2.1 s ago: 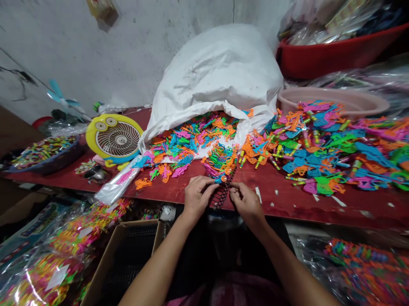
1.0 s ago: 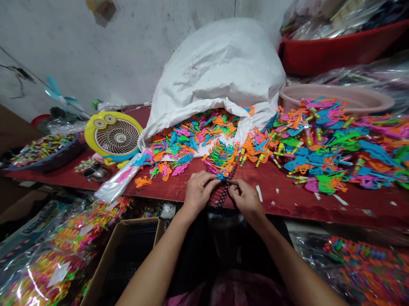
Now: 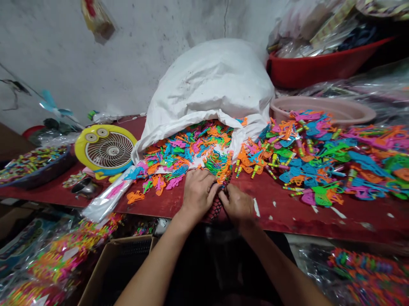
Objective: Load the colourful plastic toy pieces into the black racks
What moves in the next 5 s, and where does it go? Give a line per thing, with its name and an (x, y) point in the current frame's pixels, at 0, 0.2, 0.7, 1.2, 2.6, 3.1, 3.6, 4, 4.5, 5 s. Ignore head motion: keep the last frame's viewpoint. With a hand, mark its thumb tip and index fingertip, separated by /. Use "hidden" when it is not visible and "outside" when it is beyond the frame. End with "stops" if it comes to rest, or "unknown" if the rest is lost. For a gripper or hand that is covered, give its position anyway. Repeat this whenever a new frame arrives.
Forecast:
black plastic rack: (217, 192) (219, 191) (218, 190) (220, 189) (216, 186) (213, 188) (230, 190) (230, 190) (225, 188) (226, 192)
left hand: (221, 183)/(218, 183) (223, 181)/(219, 183) (224, 179)/(219, 167) (221, 175)/(223, 166) (195, 179)/(191, 167) (208, 198)/(203, 182) (229, 209)/(218, 191) (227, 193)/(205, 161) (225, 193)/(195, 166) (216, 197)/(191, 180)
right hand: (222, 191)/(226, 194) (222, 190)/(225, 193) (222, 189)/(224, 191) (237, 177)/(233, 165) (221, 189)/(234, 160) (217, 186)/(222, 161) (232, 179)/(229, 176) (230, 177)/(223, 172) (244, 183)/(239, 170) (300, 185)/(309, 182)

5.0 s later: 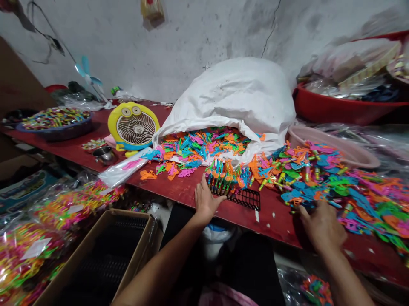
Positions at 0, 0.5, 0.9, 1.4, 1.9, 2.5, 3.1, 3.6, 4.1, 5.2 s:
blue and orange toy pieces: hidden (284, 205) (282, 201) (274, 196) (272, 199) (259, 194) (243, 192) (244, 182) (245, 176) (245, 175)
left hand: (223, 195)/(204, 174) (218, 198)/(201, 178) (214, 199)/(202, 180) (214, 199)/(202, 180) (214, 199)/(202, 180) (214, 200)/(202, 181) (214, 200)/(202, 180) (232, 192)/(232, 174) (254, 196)/(247, 183) (251, 189)/(246, 181)
right hand: (301, 205)/(307, 205) (295, 216)/(290, 214) (292, 215)/(285, 204) (273, 200)/(279, 203) (269, 205)/(275, 202) (251, 201)/(254, 198) (239, 201)/(240, 199) (240, 198)/(240, 202) (238, 198)/(234, 198) (238, 204)/(235, 200)

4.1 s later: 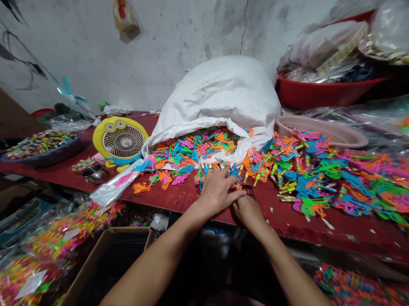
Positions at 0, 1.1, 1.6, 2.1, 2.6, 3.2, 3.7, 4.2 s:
black plastic rack: (231, 189) (231, 191) (233, 191) (228, 192) (218, 191) (210, 190) (214, 191) (220, 186)
pink and blue toy pieces: hidden hidden (291, 197) (279, 200) (277, 198) (264, 191) (266, 195) (266, 195)
left hand: (246, 194)/(238, 182) (242, 188)/(238, 180) (233, 195)/(226, 179) (218, 192)/(209, 174) unknown
right hand: (233, 198)/(230, 198) (234, 204)/(231, 200) (297, 204)/(290, 197) (290, 209)/(277, 198) (284, 204)/(275, 194) (272, 180)/(280, 174) (274, 184)/(285, 172) (222, 194)/(221, 194)

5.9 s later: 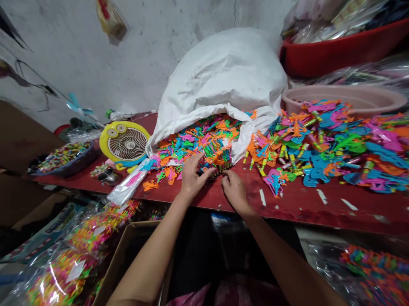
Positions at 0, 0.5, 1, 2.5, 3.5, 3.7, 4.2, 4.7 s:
pink plastic toy piece: hidden hidden hidden hidden hidden (178, 176) (181, 232) (181, 232)
left hand: (213, 169)/(206, 156) (210, 174)/(197, 172) unknown

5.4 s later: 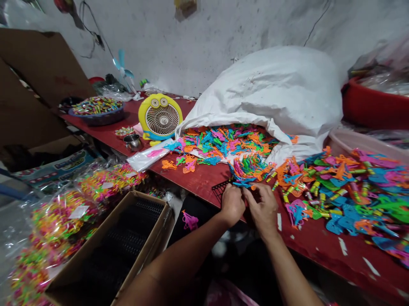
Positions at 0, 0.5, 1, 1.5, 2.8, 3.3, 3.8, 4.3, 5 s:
black plastic rack: (235, 185) (234, 183) (234, 184) (236, 184) (243, 190) (262, 207) (259, 201) (259, 202) (256, 196)
pink plastic toy piece: (190, 220) (190, 220) (190, 220) (196, 226) (205, 174) stops
left hand: (242, 192)/(246, 195) (242, 193)/(245, 198) (241, 196)/(246, 196) (197, 227)/(205, 211) (233, 193)/(231, 189) (267, 226)/(265, 226) (280, 245)/(272, 212) (278, 242)/(272, 214) (266, 232)/(269, 209)
right hand: (247, 191)/(249, 187) (248, 192)/(250, 190) (247, 190)/(251, 190) (246, 190)/(249, 192) (254, 194)/(256, 195) (273, 204)/(273, 206) (271, 200)/(270, 204) (274, 202)/(271, 204) (317, 183)/(324, 194)

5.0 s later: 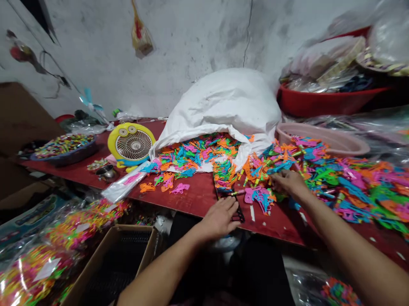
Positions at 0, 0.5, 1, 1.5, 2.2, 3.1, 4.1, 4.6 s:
black plastic rack: (227, 196) (219, 190) (216, 190) (215, 189) (212, 190) (210, 192) stops
left hand: (240, 226)/(239, 204) (228, 210)/(229, 203) (219, 210)/(222, 207) (214, 205)/(220, 201) (201, 201)/(204, 198) (204, 187)/(205, 185) (206, 192)/(204, 197) (211, 199)/(204, 196)
right hand: (269, 171)/(277, 178) (236, 189)/(235, 185) (225, 182)/(225, 183) (226, 185)/(226, 182) (239, 190)/(237, 190) (215, 202)/(212, 197) (213, 202)/(211, 194) (213, 200)/(212, 193)

